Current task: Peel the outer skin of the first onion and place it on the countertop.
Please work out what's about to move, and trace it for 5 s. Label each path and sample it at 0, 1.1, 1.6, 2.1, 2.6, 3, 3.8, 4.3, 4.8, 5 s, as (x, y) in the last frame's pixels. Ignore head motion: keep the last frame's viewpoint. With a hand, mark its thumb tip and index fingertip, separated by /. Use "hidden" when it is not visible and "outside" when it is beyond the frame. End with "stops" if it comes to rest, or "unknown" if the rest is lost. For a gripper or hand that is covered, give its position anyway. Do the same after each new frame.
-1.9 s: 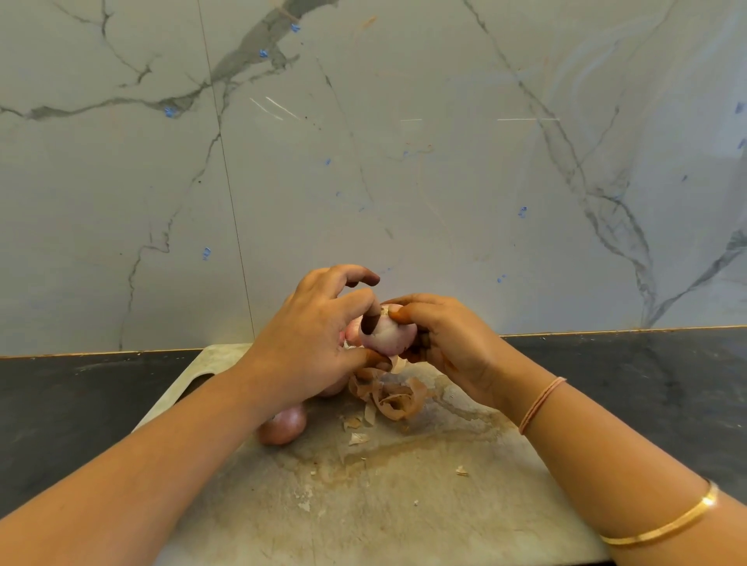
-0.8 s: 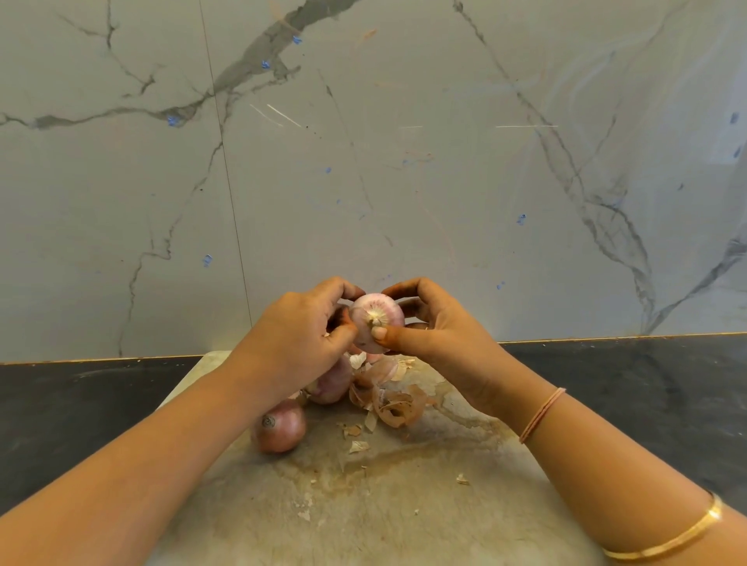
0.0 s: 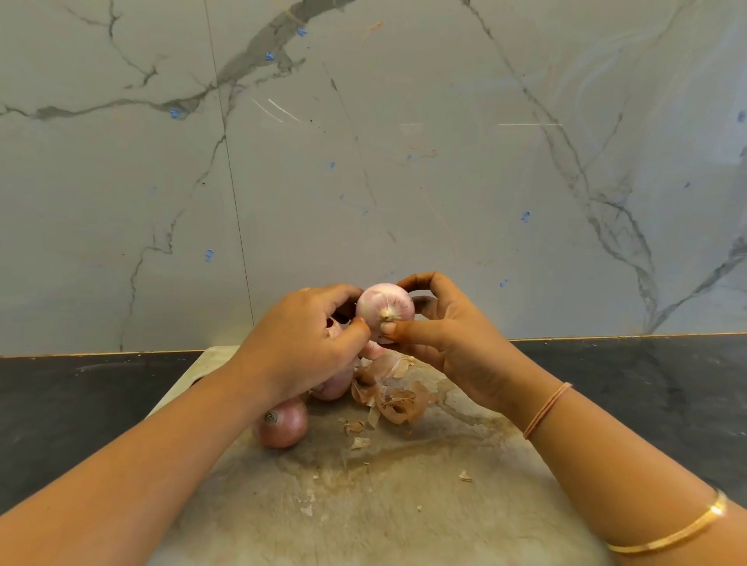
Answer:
pale pink onion: (385, 312) (383, 314) (400, 299) (388, 314) (383, 327) (382, 320) (382, 328) stops
left hand: (371, 319)/(389, 308) (343, 317)/(366, 303) (336, 305)/(377, 300) (374, 315)/(385, 276) (374, 320)/(375, 299) (358, 305)/(371, 293) (366, 314)/(371, 299) (372, 314)/(383, 292) (369, 318)/(376, 307) (374, 313)/(366, 314)
right hand: (373, 331)/(387, 289) (382, 319)/(375, 291) (408, 294)/(388, 288) (385, 306)/(384, 288) (382, 310)/(369, 299) (385, 306)/(374, 296) (376, 314)/(376, 306) (380, 308)/(379, 300) stops

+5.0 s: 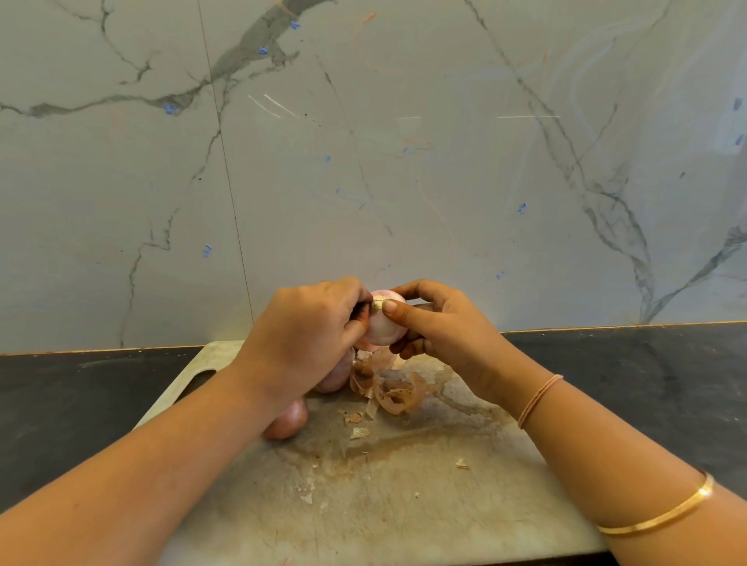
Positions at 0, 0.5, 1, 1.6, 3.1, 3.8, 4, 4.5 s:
pale pink onion: (384, 317) (381, 306) (380, 315) (379, 303) (382, 289) (364, 277) (370, 292) (375, 291)
left hand: (371, 306)/(364, 307) (340, 288)/(349, 283) (366, 302)/(361, 292) (319, 280)/(327, 278) (351, 272)/(372, 274) (342, 263)/(344, 276) (348, 275)/(350, 284) (332, 277)/(352, 269)
right hand: (380, 300)/(376, 297) (382, 294)/(379, 281) (371, 302)/(380, 291) (379, 296)/(384, 285) (383, 289)/(381, 265) (365, 281)/(354, 261) (369, 295)/(361, 273) (377, 289)/(363, 272)

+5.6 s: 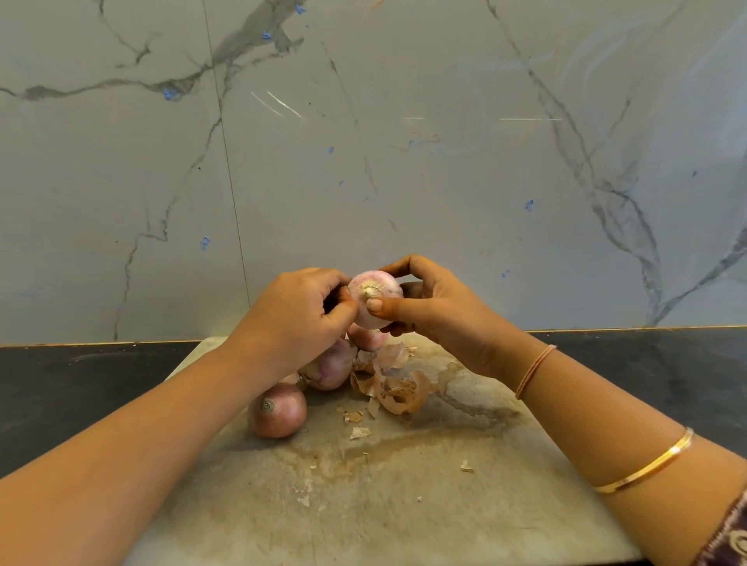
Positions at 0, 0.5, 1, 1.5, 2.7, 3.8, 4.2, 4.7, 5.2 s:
pale pink onion: (375, 299) (377, 287) (379, 288) (376, 294) (378, 291) (372, 286) (379, 289) (372, 291) (386, 266)
left hand: (354, 286)/(357, 292) (320, 279)/(337, 279) (371, 283)/(376, 252) (357, 283)/(367, 262) (365, 286)/(365, 272) (318, 269)/(323, 272) (341, 278)/(351, 274) (348, 276)/(339, 302) (340, 280)/(338, 292)
right hand: (365, 301)/(370, 278) (379, 289)/(371, 272) (376, 290)/(374, 266) (370, 295)/(372, 273) (367, 286)/(376, 268) (369, 299)/(377, 260) (378, 300)/(375, 265) (375, 293)/(358, 271) (390, 267)/(374, 244)

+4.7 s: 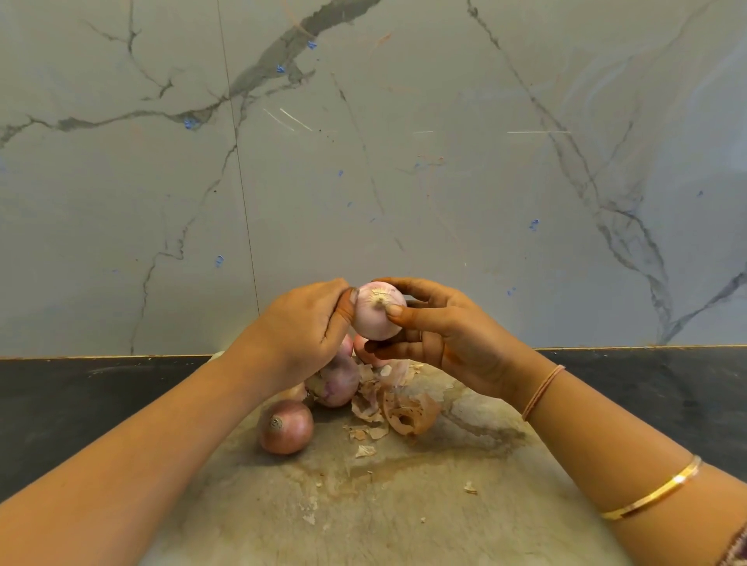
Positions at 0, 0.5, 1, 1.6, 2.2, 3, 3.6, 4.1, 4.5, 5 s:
pale pink onion: (378, 310) (392, 286) (376, 308) (370, 310) (388, 296) (378, 297) (383, 294) (396, 290) (383, 299) (379, 310)
left hand: (355, 296)/(346, 321) (347, 299)/(345, 310) (357, 281)/(355, 308) (337, 293)/(349, 299) (359, 288)/(358, 283) (345, 285)/(346, 313) (342, 283)/(337, 307) (364, 288)/(366, 301) (362, 291)/(358, 317) (354, 299)/(351, 323)
right hand: (381, 313)/(365, 291) (396, 287)/(381, 265) (376, 322)/(366, 282) (369, 321)/(364, 286) (390, 297)/(377, 265) (380, 294)/(369, 275) (389, 284)/(372, 274) (396, 287)/(386, 268) (380, 294)/(378, 278) (371, 307)/(379, 287)

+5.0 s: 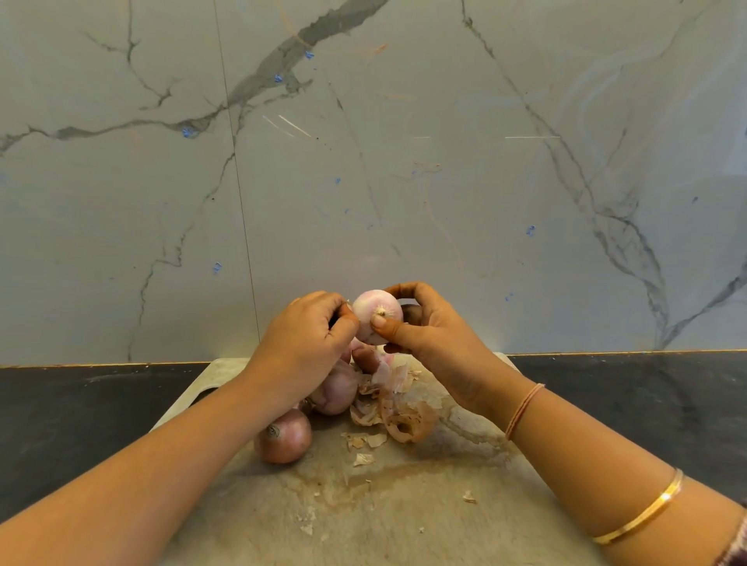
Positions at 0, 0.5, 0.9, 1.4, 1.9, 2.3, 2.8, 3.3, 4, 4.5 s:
pale pink onion: (377, 316) (381, 302) (404, 291) (382, 310) (377, 315) (377, 316) (374, 320) (376, 321) (392, 308) (384, 314)
left hand: (351, 306)/(348, 329) (340, 301)/(341, 326) (339, 308)/(353, 305) (377, 310)/(383, 300) (358, 312)/(372, 308) (351, 308)/(369, 307) (355, 318)/(376, 304) (358, 314)/(367, 305) (348, 319)/(368, 292) (373, 318)/(380, 304)
right hand: (368, 313)/(376, 294) (384, 299)/(375, 287) (407, 286)/(391, 273) (376, 305)/(379, 290) (358, 322)/(378, 290) (356, 325)/(377, 290) (352, 337)/(377, 293) (353, 331)/(375, 291) (385, 304)/(372, 293) (374, 319)/(373, 296)

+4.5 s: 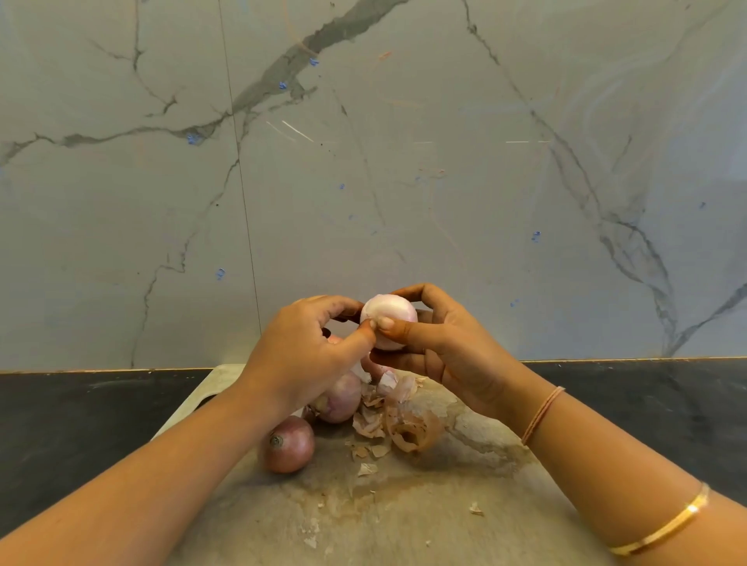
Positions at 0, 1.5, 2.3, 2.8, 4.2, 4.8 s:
pale pink onion: (389, 321) (386, 327) (389, 326) (391, 320) (394, 325) (408, 326)
left hand: (377, 325)/(385, 311) (376, 327)/(372, 309) (368, 327)/(363, 319) (360, 313)/(356, 311) (386, 333)/(393, 299) (349, 308)/(362, 293)
right hand: (379, 327)/(378, 303) (369, 326)/(385, 303) (368, 322)/(389, 304) (383, 314)/(376, 307) (378, 319)/(378, 299) (406, 324)/(390, 301)

